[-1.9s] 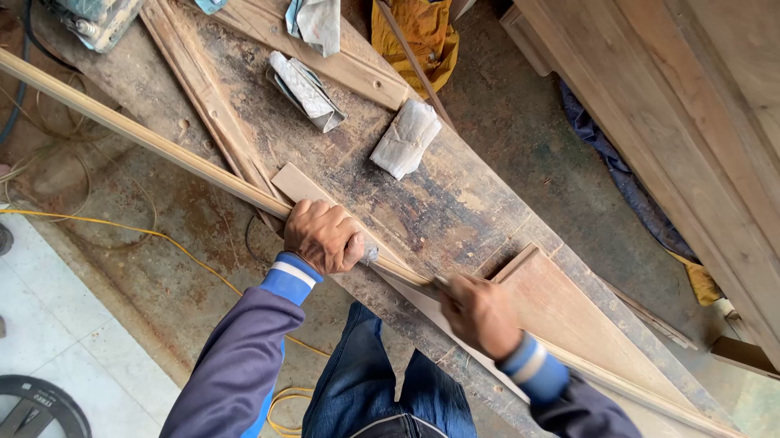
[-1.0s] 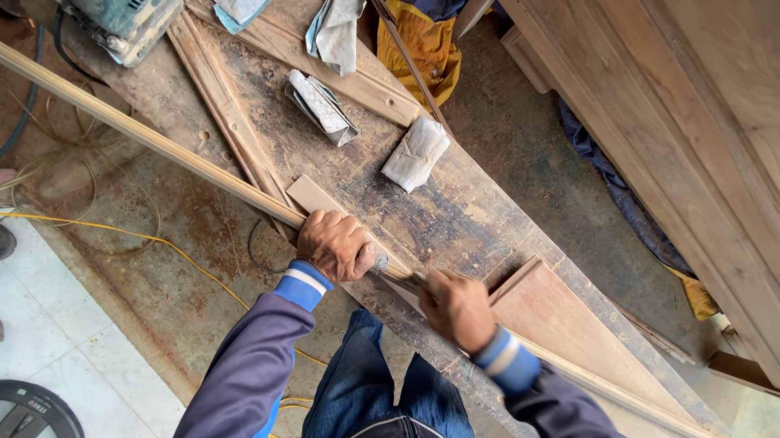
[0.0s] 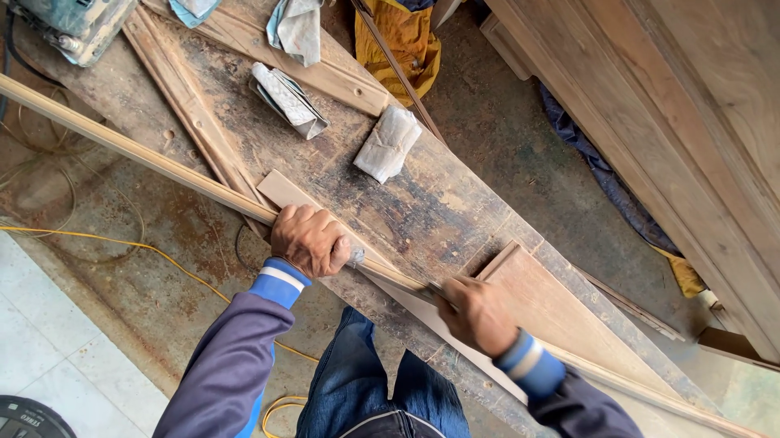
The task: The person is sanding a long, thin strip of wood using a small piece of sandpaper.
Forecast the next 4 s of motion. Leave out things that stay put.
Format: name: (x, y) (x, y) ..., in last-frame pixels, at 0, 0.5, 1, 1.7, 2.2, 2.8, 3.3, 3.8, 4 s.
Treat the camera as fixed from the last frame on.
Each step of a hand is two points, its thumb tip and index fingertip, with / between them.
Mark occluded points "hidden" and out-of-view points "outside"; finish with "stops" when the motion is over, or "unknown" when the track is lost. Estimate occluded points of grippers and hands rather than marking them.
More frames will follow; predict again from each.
long thin wooden strip: (384, 271) (384, 272) (382, 271) (385, 273) (390, 275) (399, 280) (400, 276) (447, 301) (450, 315)
folded white sandpaper piece: (435, 290) (408, 279) (405, 278) (454, 298) (512, 335) (486, 318) (531, 342) (567, 357) (543, 350)
narrow grey-blue folded sandpaper: (356, 255) (357, 257) (355, 258) (355, 255) (356, 255) (359, 255) (359, 252) (340, 256) (327, 263)
left hand: (349, 236)/(332, 238) (350, 237)/(333, 240) (348, 239)/(333, 240) (347, 236)/(331, 236) (349, 235)/(336, 235) (352, 236)/(336, 235) (354, 233)/(336, 232) (348, 268)/(330, 241) (334, 269)/(326, 244)
right hand: (437, 300)/(453, 306) (417, 290)/(428, 297) (418, 290)/(429, 297) (456, 307)/(468, 313) (519, 340)/(527, 344) (490, 322)/(507, 338) (545, 348)/(544, 342) (571, 371)/(579, 351) (549, 364)/(552, 343)

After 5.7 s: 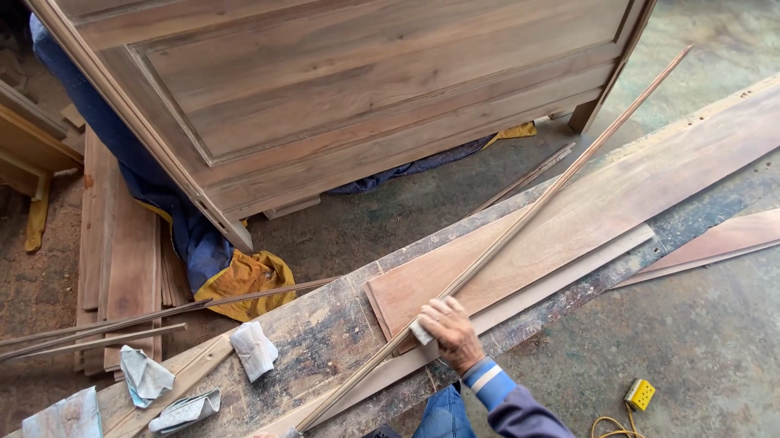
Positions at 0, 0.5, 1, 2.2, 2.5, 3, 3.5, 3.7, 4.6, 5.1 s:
long thin wooden strip: (388, 349) (376, 344) (362, 359) (341, 379) (343, 373) (396, 329) (403, 316) (422, 307) (425, 308) (418, 308)
folded white sandpaper piece: (422, 331) (411, 335) (394, 342) (362, 375) (375, 354) (454, 280) (434, 289) (423, 291) (541, 217) (462, 288)
narrow grey-blue folded sandpaper: hidden hidden (296, 421) (286, 432) (287, 427) (292, 424) (303, 379) (408, 314) (368, 354) (368, 350)
right hand: (434, 322)/(422, 314) (420, 329)/(411, 322) (404, 326)/(396, 326) (375, 357)/(365, 352) (383, 355)/(372, 346) (459, 280)/(455, 277) (450, 288)/(444, 287) (441, 289)/(436, 286) (546, 219)/(541, 214) (474, 291)/(459, 272)

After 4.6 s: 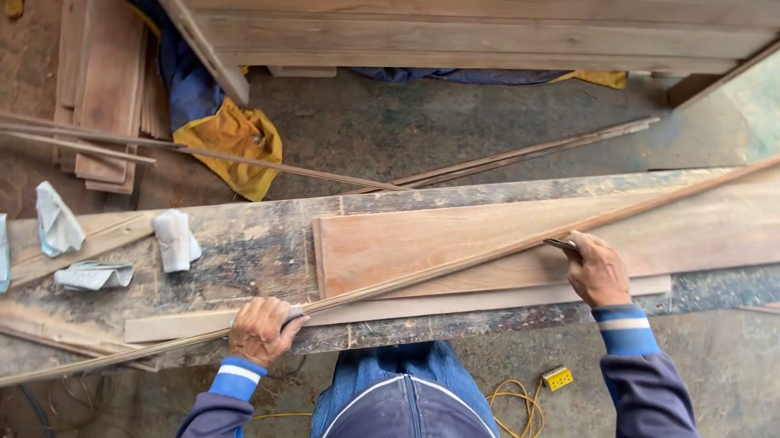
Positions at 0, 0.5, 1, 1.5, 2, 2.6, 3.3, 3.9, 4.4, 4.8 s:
long thin wooden strip: (378, 288) (363, 293) (355, 291) (332, 297) stops
folded white sandpaper piece: (562, 245) (422, 292) (389, 296) (347, 296) (348, 311) (303, 318) (321, 312) (325, 312) (331, 310) (343, 305)
right hand: (567, 250)/(564, 241) (436, 299)/(426, 275) (405, 306)/(388, 281) (365, 305)/(348, 283) (364, 317)/(348, 295) (321, 326)/(305, 302) (335, 324)/(317, 297) (340, 326)/(324, 299) (340, 323)/(325, 298) (353, 320)/(339, 297)

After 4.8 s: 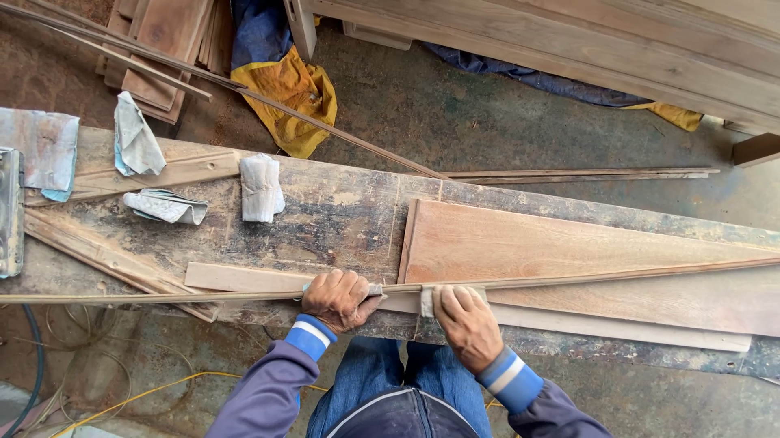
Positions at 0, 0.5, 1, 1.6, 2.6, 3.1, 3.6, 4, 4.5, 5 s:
folded white sandpaper piece: (430, 301) (430, 302) (430, 301) (457, 293) (485, 290) (521, 285) (526, 285) (493, 288) (501, 277) (455, 285)
narrow grey-blue folded sandpaper: (374, 290) (375, 290) (373, 290) (363, 291) (361, 292) stops
left hand: (378, 296)/(360, 291) (380, 296)/(361, 290) (378, 297)/(361, 290) (372, 298)/(352, 293) (373, 298)/(348, 297) (371, 299)/(346, 297) stops
right hand: (438, 318)/(428, 292) (439, 313)/(432, 291) (443, 315)/(434, 298) (485, 308)/(472, 288) (509, 297)/(498, 284) (541, 296)/(530, 273) (550, 295)/(532, 275) (525, 293)/(508, 276) (515, 287)/(519, 269) (479, 294)/(475, 270)

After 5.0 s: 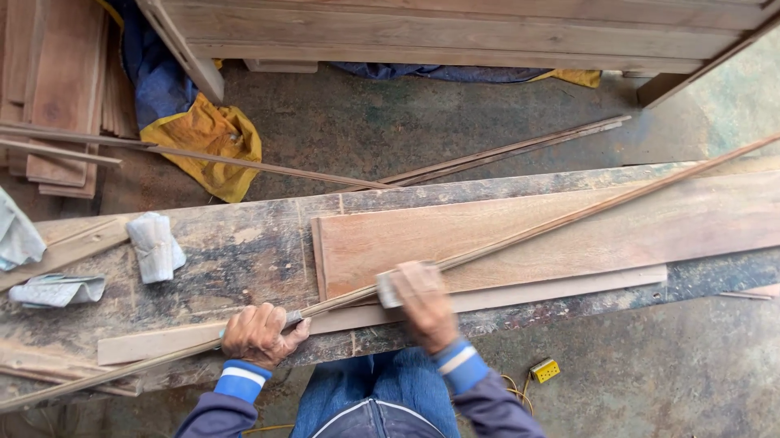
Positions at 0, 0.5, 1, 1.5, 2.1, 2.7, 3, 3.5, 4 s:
long thin wooden strip: (361, 293) (359, 303) (367, 313) (379, 309) (415, 300) (410, 303) (407, 305) (397, 305) (369, 316)
folded white sandpaper piece: (389, 290) (388, 294) (416, 292) (491, 264) (609, 234) (578, 244) (525, 258) (470, 272) (390, 308)
narrow grey-blue folded sandpaper: (292, 318) (280, 331) (300, 335) (298, 331) (282, 336) (287, 335) (299, 331) stops
left hand: (308, 323)/(278, 327) (297, 329)/(272, 326) (310, 336)/(287, 327) (312, 335)/(287, 327) (303, 325)/(278, 320) (299, 335)/(279, 323) (306, 331)/(294, 319) stops
right hand: (414, 292)/(403, 271) (395, 313)/(391, 280) (407, 312)/(413, 286) (482, 275)/(484, 259) (598, 247)/(588, 239) (565, 257)/(578, 241) (534, 268)/(527, 254) (479, 287)/(480, 265) (412, 319)/(404, 295)

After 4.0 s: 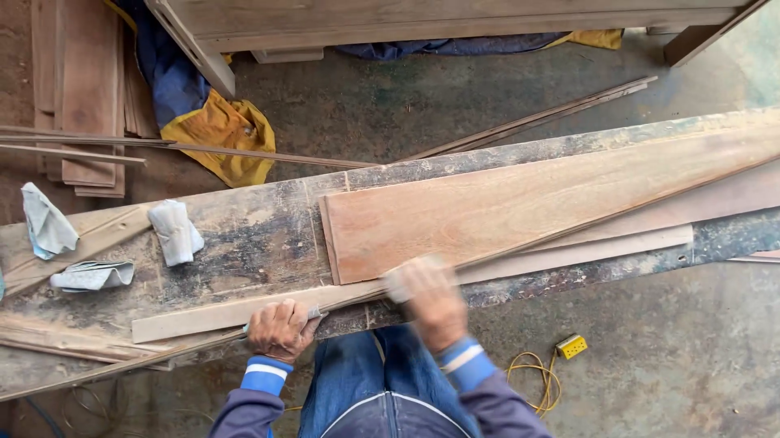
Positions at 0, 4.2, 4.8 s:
long thin wooden strip: (378, 293) (415, 281) (412, 276)
folded white sandpaper piece: (399, 283) (533, 228) (470, 251)
narrow grey-blue folded sandpaper: (313, 314) (291, 323) (290, 317)
left hand: (319, 313)/(302, 304) (306, 325)/(290, 310) (311, 319)/(291, 307)
right hand: (422, 294)/(412, 269) (530, 242)/(534, 222) (490, 255)/(498, 234)

